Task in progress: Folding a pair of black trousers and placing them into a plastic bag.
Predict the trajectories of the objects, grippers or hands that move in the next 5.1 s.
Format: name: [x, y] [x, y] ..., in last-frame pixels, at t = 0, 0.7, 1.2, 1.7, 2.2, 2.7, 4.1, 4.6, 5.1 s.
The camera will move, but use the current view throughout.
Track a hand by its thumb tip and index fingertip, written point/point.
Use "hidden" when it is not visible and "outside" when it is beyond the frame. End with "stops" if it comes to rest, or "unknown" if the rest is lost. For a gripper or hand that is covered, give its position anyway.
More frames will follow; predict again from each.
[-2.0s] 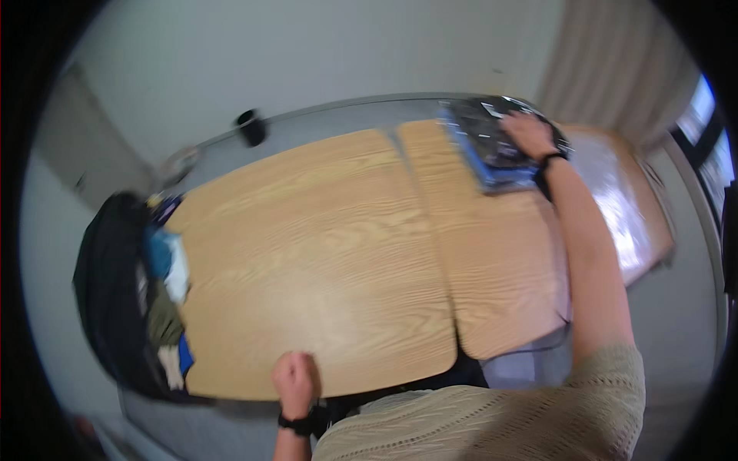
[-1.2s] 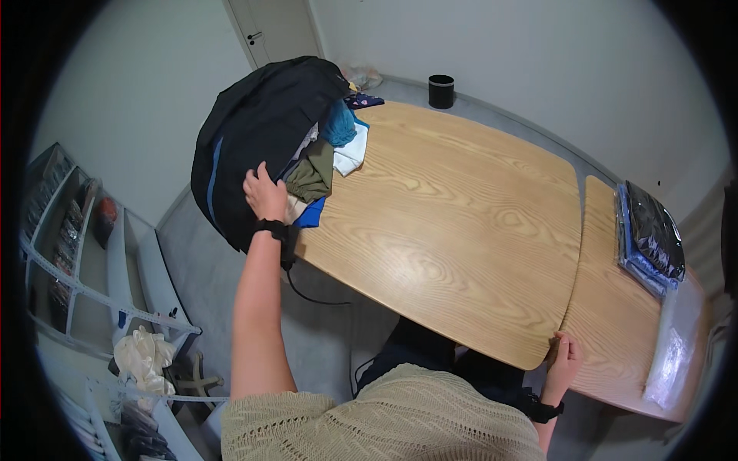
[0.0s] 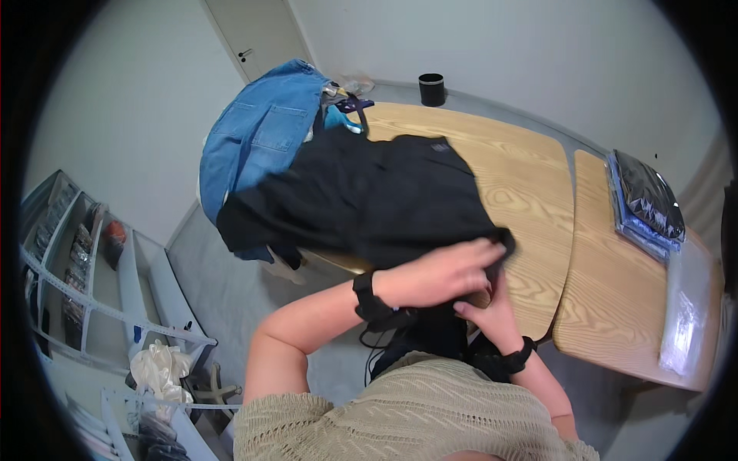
black trousers: [369, 202] [444, 231] [389, 222] [228, 275] [229, 307] [204, 360] [260, 255] [262, 262] [281, 281]
left hand: [469, 264]/[484, 232] [369, 172]/[353, 170] [329, 143]/[328, 136] [122, 217]/[125, 206] [189, 287]/[189, 270] [144, 363]/[169, 340] [319, 264]/[286, 233] [306, 288]/[292, 231] [283, 275]/[274, 243]
right hand: [465, 297]/[485, 264] [474, 305]/[483, 291] [454, 270]/[461, 234] [325, 256]/[301, 227] [310, 261]/[319, 232] [328, 309]/[312, 299] [317, 253]/[315, 251] [315, 266]/[318, 244] [307, 273]/[295, 248]

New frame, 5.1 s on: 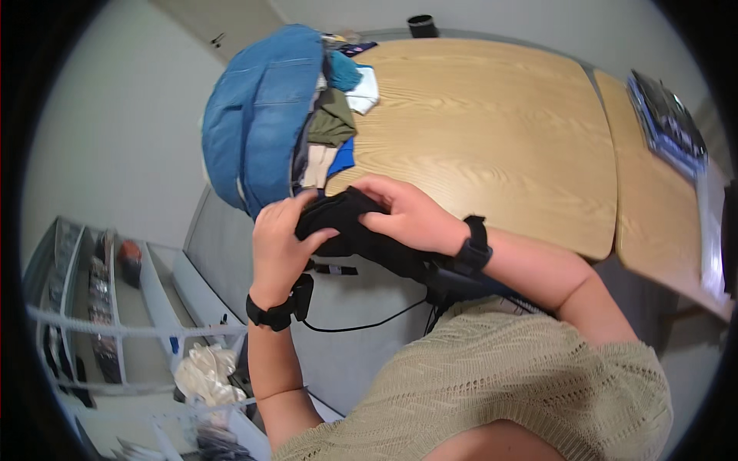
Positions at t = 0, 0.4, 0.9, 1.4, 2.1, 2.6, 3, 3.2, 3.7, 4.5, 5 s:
black trousers: [352, 228] [337, 232] [242, 292] [308, 232] [552, 164] [527, 189] [536, 191] [563, 188] [558, 195] [582, 197] [578, 196]
left hand: [331, 231]/[313, 196] [265, 230]/[250, 219] [96, 344]/[79, 336] [103, 265]/[89, 250] [303, 104]/[308, 107] [298, 144]/[283, 149] [302, 147]/[286, 150] [316, 126]/[294, 129] [471, 177]/[474, 145] [484, 223]/[515, 205] [493, 247]/[516, 219]
right hand: [363, 220]/[343, 194] [390, 233]/[386, 199] [402, 255]/[392, 243] [470, 170]/[454, 147] [659, 136]/[657, 124] [670, 209]/[679, 217] [668, 213]/[673, 221] [699, 217]/[699, 224] [705, 221]/[703, 228] [693, 267]/[693, 265] [695, 257]/[696, 256]

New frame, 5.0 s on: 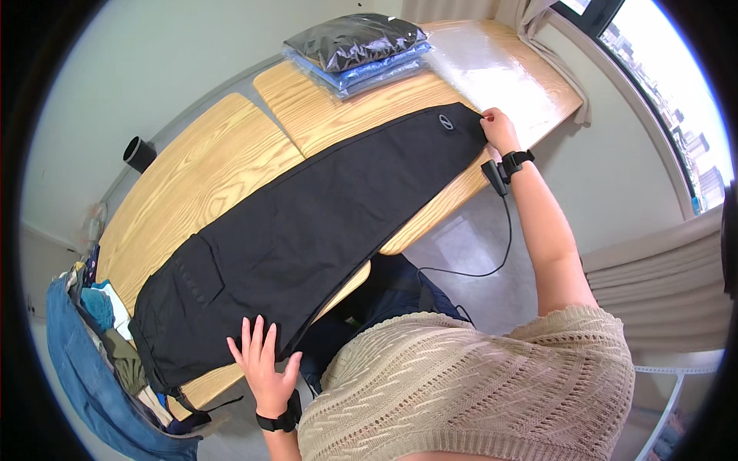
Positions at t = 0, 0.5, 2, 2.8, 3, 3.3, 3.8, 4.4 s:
black trousers: [302, 236] [281, 257] [265, 276] [263, 279] [260, 281] [257, 274] [278, 264] [306, 239]
left hand: [283, 355]/[271, 326] [276, 353]/[271, 326] [266, 360]/[253, 340] [227, 345]/[228, 362] [227, 341]/[228, 359] [227, 344]/[226, 357] [289, 330]/[269, 304] unknown
right hand: [482, 119]/[484, 116] [470, 103]/[476, 98] [348, 274]/[325, 268] [347, 241]/[365, 240] [297, 287]/[292, 273] [263, 299]/[269, 290] [326, 233]/[326, 216] [489, 112]/[482, 127]

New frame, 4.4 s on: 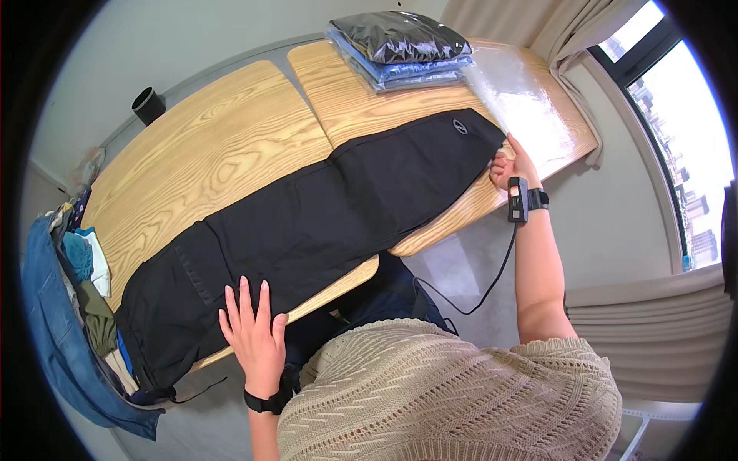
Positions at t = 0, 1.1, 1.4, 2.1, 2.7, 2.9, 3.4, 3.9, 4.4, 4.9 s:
black trousers: [306, 225] [313, 217] [312, 217] [282, 236] [277, 237] [279, 235] [299, 220] [282, 228] [245, 253] [230, 259]
right hand: [510, 136]/[501, 149] [510, 135]/[501, 130] [493, 135]/[479, 132] [384, 217]/[363, 193] [430, 181]/[447, 172] [429, 186]/[434, 177] [470, 164]/[459, 159] [435, 165]/[422, 163] [335, 254]/[298, 227] [301, 271]/[283, 233]

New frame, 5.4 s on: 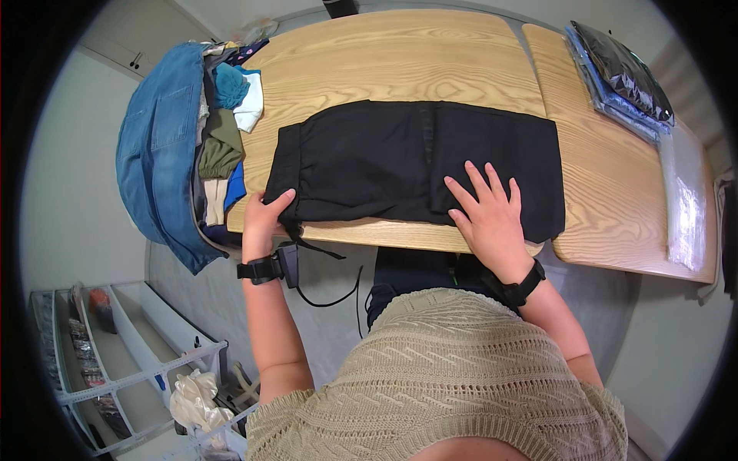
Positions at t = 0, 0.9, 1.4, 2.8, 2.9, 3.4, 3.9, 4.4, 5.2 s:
black trousers: [415, 164] [506, 156] [485, 158] [482, 152] [480, 160] [487, 150] stops
clear plastic bag: hidden hidden hidden hidden hidden [688, 191] [688, 190] [681, 172] [404, 145]
left hand: [289, 190]/[279, 190] [509, 99]/[504, 75] [453, 223]/[469, 177] [454, 232]/[477, 195] [445, 227]/[464, 196] [460, 217]/[474, 183] unknown
right hand: [456, 212]/[452, 181] [450, 213]/[452, 181] [461, 248]/[465, 220] [523, 209]/[538, 178] [548, 206]/[560, 172] [669, 201]/[671, 201] [674, 190]/[673, 199] [655, 139]/[644, 142] [535, 149]/[543, 144]

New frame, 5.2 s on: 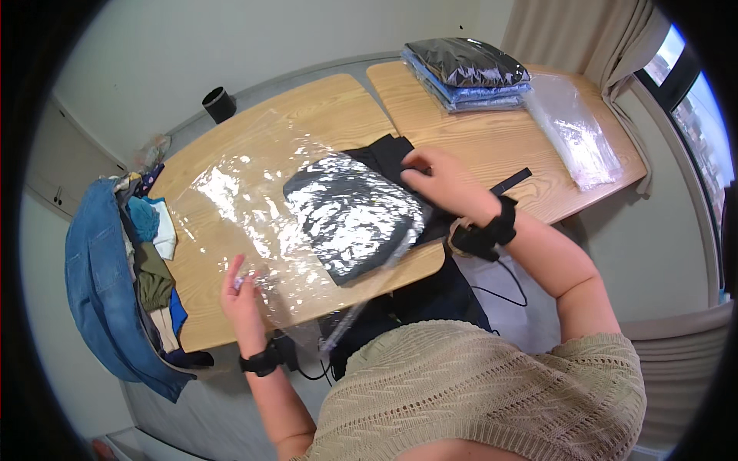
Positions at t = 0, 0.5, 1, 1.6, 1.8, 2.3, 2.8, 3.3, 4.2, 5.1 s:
black trousers: [369, 207] [372, 206] [374, 208] [374, 209] [373, 208] [373, 208] [374, 205] [386, 204] [435, 185] [418, 243]
clear plastic bag: [294, 230] [277, 253] [274, 252] [273, 251] [273, 251] [272, 252] [278, 253] [277, 253] [283, 245] [281, 216]
left hand: [251, 277]/[241, 257] [236, 297]/[225, 279] [236, 294]/[224, 277] [235, 297]/[224, 279] [236, 298]/[224, 280] [236, 298]/[225, 281] [239, 296]/[227, 277] [242, 296]/[229, 278] [244, 292]/[234, 273] [335, 279]/[324, 254]
right hand: [399, 183]/[408, 174] [425, 213]/[445, 194] [509, 214]/[495, 192] [423, 144]/[407, 153] [424, 159]/[413, 153] [456, 191]/[459, 170] [435, 209]/[462, 209] [448, 187]/[453, 178] [488, 172]/[466, 173] [489, 216]/[449, 212]

